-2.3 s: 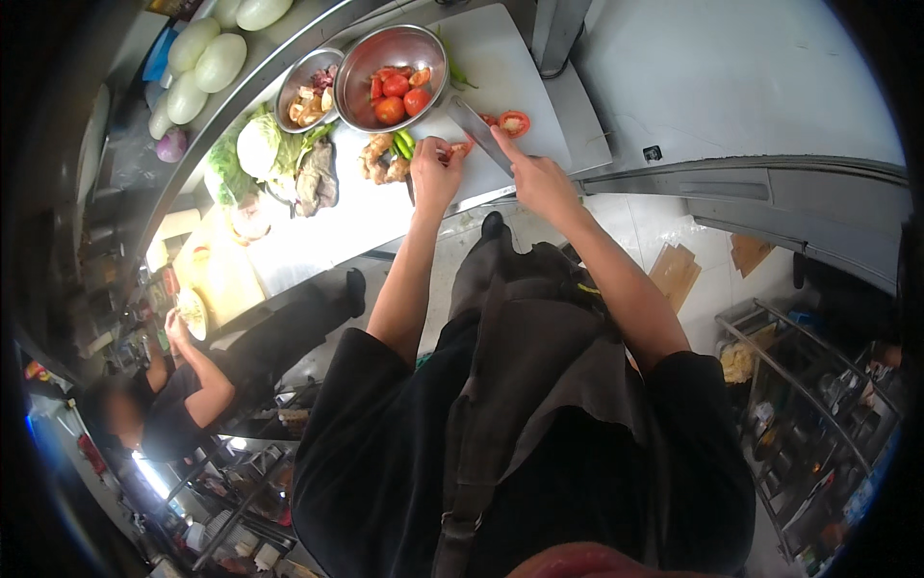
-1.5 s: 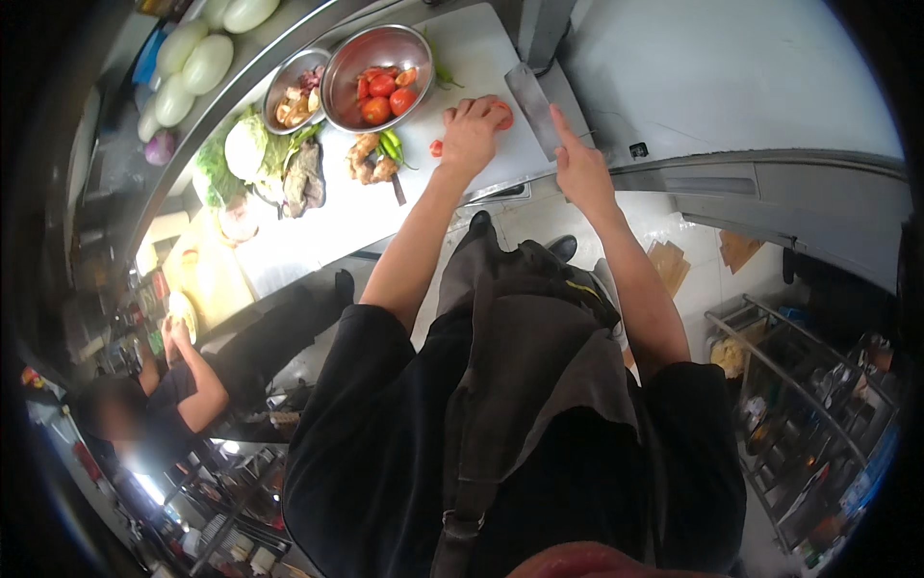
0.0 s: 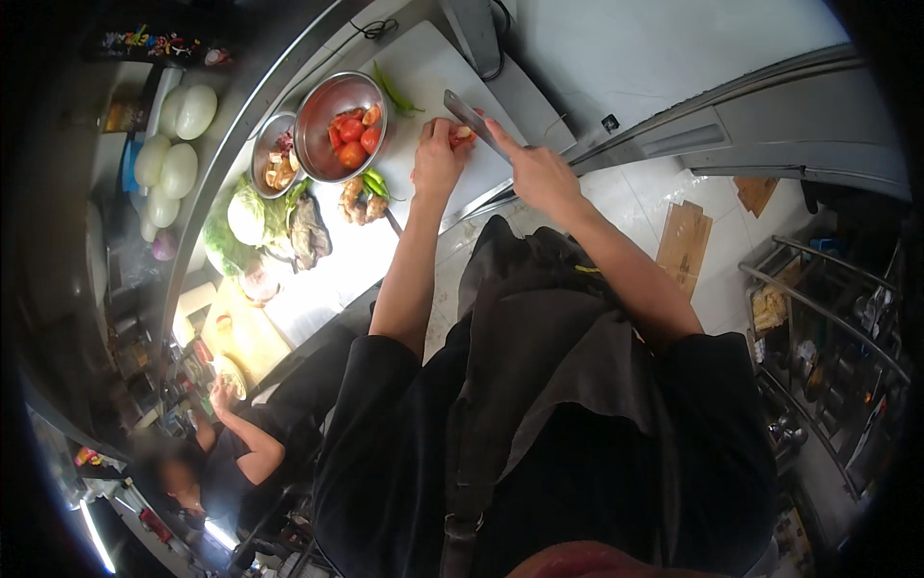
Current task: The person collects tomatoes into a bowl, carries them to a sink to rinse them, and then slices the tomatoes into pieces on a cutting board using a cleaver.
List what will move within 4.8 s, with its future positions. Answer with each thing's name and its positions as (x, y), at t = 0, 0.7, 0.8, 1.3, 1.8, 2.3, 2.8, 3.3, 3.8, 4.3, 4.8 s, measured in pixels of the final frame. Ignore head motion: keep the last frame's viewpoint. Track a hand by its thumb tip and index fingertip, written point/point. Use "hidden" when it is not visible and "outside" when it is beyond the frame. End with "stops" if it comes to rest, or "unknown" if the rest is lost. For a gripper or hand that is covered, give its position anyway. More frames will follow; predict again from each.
steel cleaver: (472, 118) (458, 125) (459, 127) (491, 111) (494, 125) (412, 129) (471, 106) (494, 124) (463, 130) (448, 125) (448, 131)
red tomato: (461, 136) (448, 134) (448, 134) (445, 148) (465, 129) (394, 116) hidden hidden hidden hidden hidden
orange-red tomato: (351, 155) (351, 155) (351, 155) (351, 155) (351, 155) (351, 155) (392, 141) (440, 129) (445, 133) (445, 135) (440, 148)
left hand: (470, 146)/(457, 131) (455, 142)/(450, 138) (455, 143)/(450, 139) (446, 183)/(410, 160) (485, 141)/(457, 108) (407, 106)/(388, 101) (368, 135)/(383, 123) (454, 141)/(429, 126) (452, 141)/(445, 130) (450, 144)/(439, 135) (442, 153)/(432, 141)
right hand: (524, 168)/(491, 120) (516, 184)/(480, 130) (511, 185)/(479, 133) (522, 157)/(514, 112) (514, 161)/(513, 124) (446, 175)/(438, 123) (502, 148)/(500, 97) (526, 167)/(520, 118) (517, 178)/(488, 130) (508, 174)/(472, 131) (505, 174)/(472, 130)

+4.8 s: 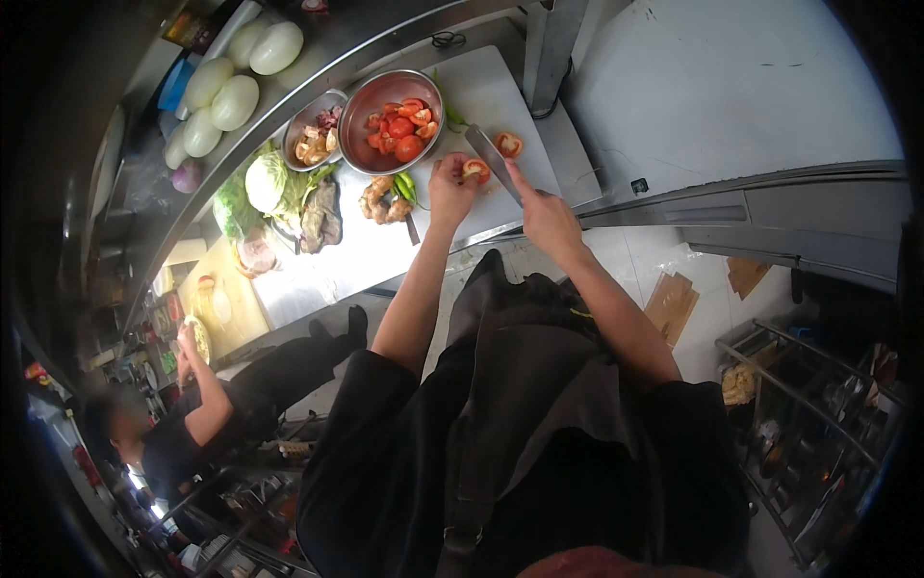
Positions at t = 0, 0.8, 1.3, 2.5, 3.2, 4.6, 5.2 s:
steel cleaver: (489, 156) (483, 179) (477, 176) (521, 150) (515, 158) (523, 126) (557, 147)
orange-red tomato: (475, 171) (468, 183) (468, 182) (509, 149) (495, 154) hidden hidden
red tomato: (409, 147) (409, 147) (409, 147) (409, 147) (409, 147) hidden (413, 110)
left hand: (475, 175)/(469, 161) (470, 181)/(459, 180) (468, 184)/(459, 184) (508, 154)/(506, 140) (490, 155)/(487, 151) (412, 124)/(426, 112) (428, 118)/(411, 95)
right hand: (531, 210)/(513, 161) (530, 225)/(504, 180) (522, 222)/(495, 177) (554, 212)/(541, 160) (545, 211)/(534, 160) (524, 189)/(533, 142) (556, 194)/(575, 145)

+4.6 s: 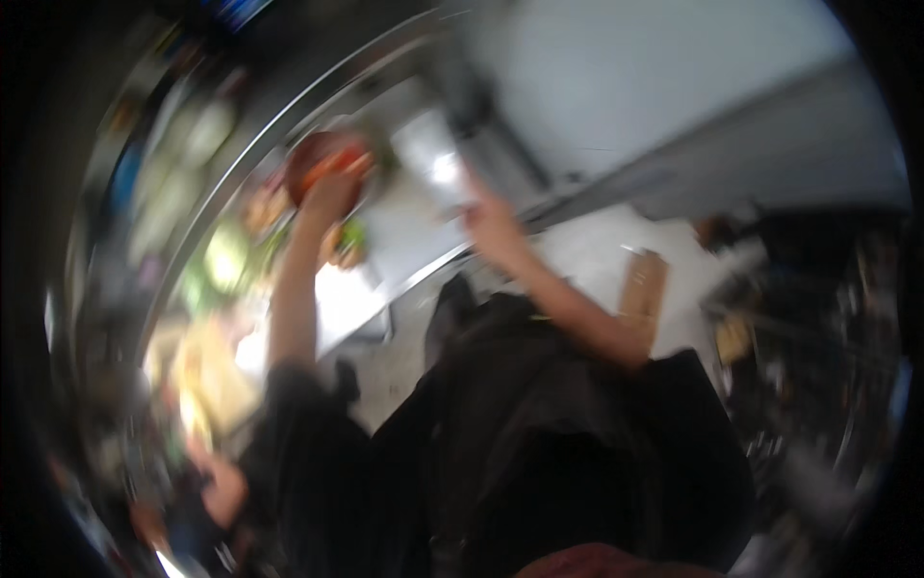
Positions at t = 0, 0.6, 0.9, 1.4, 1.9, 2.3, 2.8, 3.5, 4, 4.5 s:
steel cleaver: (432, 156) (469, 165) (451, 165) (435, 180) (414, 184) (425, 183) (405, 198) (421, 213) (408, 212) (427, 173)
red tomato: hidden (329, 173) (394, 176) (414, 192) (417, 197) (402, 206) (402, 209) (405, 220) (403, 218) (417, 195)
left hand: (336, 184)/(346, 168) (344, 176)/(323, 159) (407, 177)/(391, 167) (417, 204)/(407, 188) (419, 202)/(413, 189) (408, 210)/(394, 201) (407, 214)/(397, 200) (400, 221)/(393, 220) (402, 220)/(398, 220) (421, 205)/(411, 192)
right hand: (451, 215)/(445, 168) (483, 209)/(486, 158) (473, 212)/(464, 167) (481, 221)/(459, 176) (478, 224)/(438, 186) (462, 208)/(439, 173) (469, 230)/(426, 198) (471, 240)/(435, 206) (452, 237)/(418, 200) (469, 213)/(449, 171)

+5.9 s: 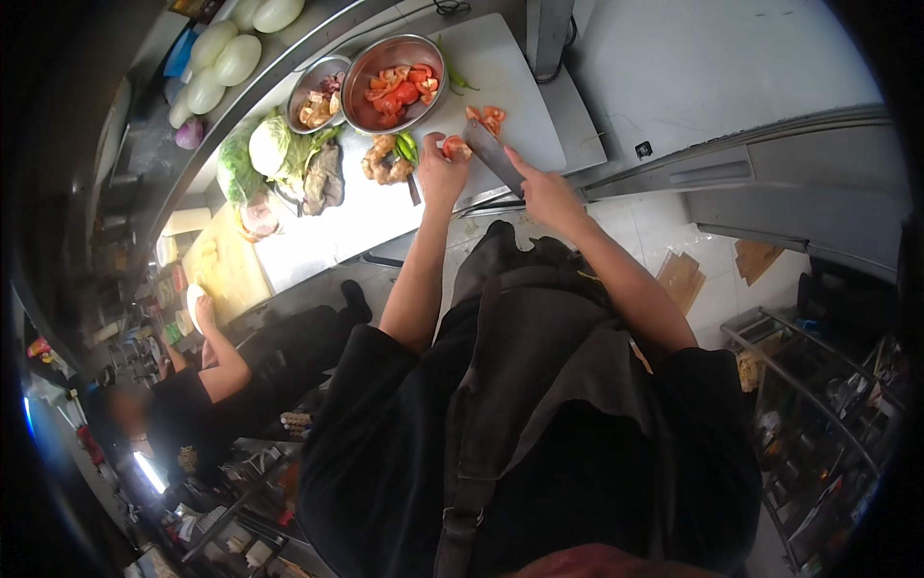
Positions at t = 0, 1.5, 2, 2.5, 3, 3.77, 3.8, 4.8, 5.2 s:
steel cleaver: (491, 153) (465, 143) (478, 150) (511, 132) (451, 117) (564, 117) (565, 117) (487, 120) (496, 118)
red tomato: (456, 147) (454, 151) (448, 151) (484, 118) (413, 83) hidden hidden hidden hidden
red tomato: (406, 92) (406, 92) (406, 92) hidden hidden (394, 73) (390, 71) (478, 129) (478, 141)
left hand: (455, 150)/(443, 140) (449, 155)/(439, 148) (448, 156)/(436, 150) (504, 126)/(492, 112) (423, 74)/(413, 67) (407, 89)/(391, 70) (406, 86)/(387, 69) (482, 127)/(472, 121) (483, 147)/(476, 134)
right hand: (527, 187)/(505, 143) (522, 188)/(485, 145) (516, 177)/(493, 136) (524, 164)/(525, 129) (474, 151)/(469, 101) (576, 166)/(587, 124) (577, 166)/(588, 124) (540, 177)/(508, 129) (535, 154)/(514, 110)

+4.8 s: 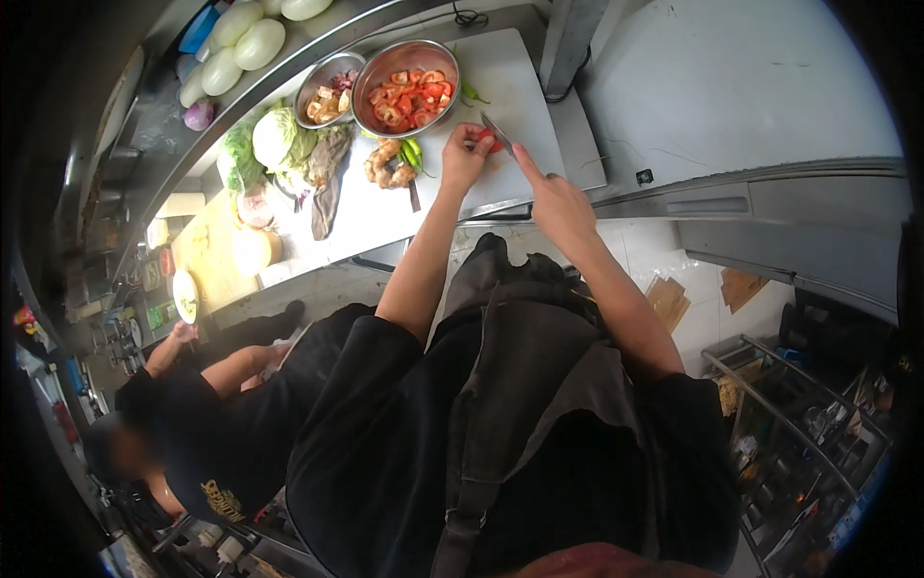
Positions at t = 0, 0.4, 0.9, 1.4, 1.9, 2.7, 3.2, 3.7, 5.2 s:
steel cleaver: (498, 134) (506, 132) (485, 126) (496, 131) (505, 150) (490, 151) (538, 133) (530, 109) (549, 137)
red tomato: (487, 142) (486, 153) (488, 153) (487, 156) (485, 162) (483, 161) (499, 128) (499, 123) (497, 137)
left hand: (491, 140)/(481, 133) (490, 160)/(484, 146) (492, 163)/(487, 147) (496, 168)/(485, 156) (488, 169)/(480, 157) (482, 163)/(476, 159) (508, 131)/(501, 123) (497, 132)/(498, 114) (500, 147)/(477, 120)
right hand: (543, 195)/(518, 145) (541, 172)/(525, 127) (531, 180)/(503, 135) (537, 184)/(515, 135) (541, 190)/(523, 145) (530, 201)/(508, 155) (547, 173)/(547, 129) (548, 180)/(544, 129) (563, 176)/(567, 137)

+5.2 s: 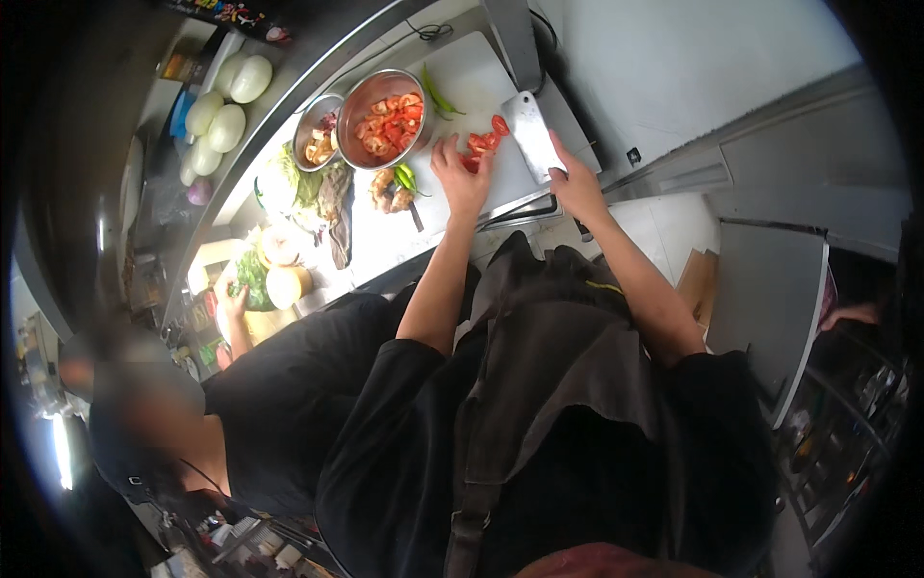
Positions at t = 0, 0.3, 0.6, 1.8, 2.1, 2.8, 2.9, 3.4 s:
steel cleaver: (530, 136) (520, 137) (527, 139) (522, 122) (522, 126) (505, 148) (515, 153) (512, 121)
red tomato: (481, 146) (502, 140) (508, 147) hidden hidden hidden hidden hidden
knobbly ginger root: (387, 191) (387, 191) (387, 191) (387, 191) (387, 191) (382, 203) (384, 202) (433, 201)
left hand: (488, 154)/(458, 134) (519, 135)/(494, 117) (518, 138)/(498, 122) (478, 133)/(472, 119) (463, 170)/(459, 157) (388, 207)/(365, 202) (388, 209)/(360, 207) (414, 207)/(414, 202)
right hand: (552, 171)/(548, 131) (540, 168)/(539, 132) (542, 174)/(545, 136) (556, 154)/(544, 112) (561, 151)/(542, 111) (552, 166)/(541, 139) (558, 170)/(550, 146) (545, 169)/(534, 139)

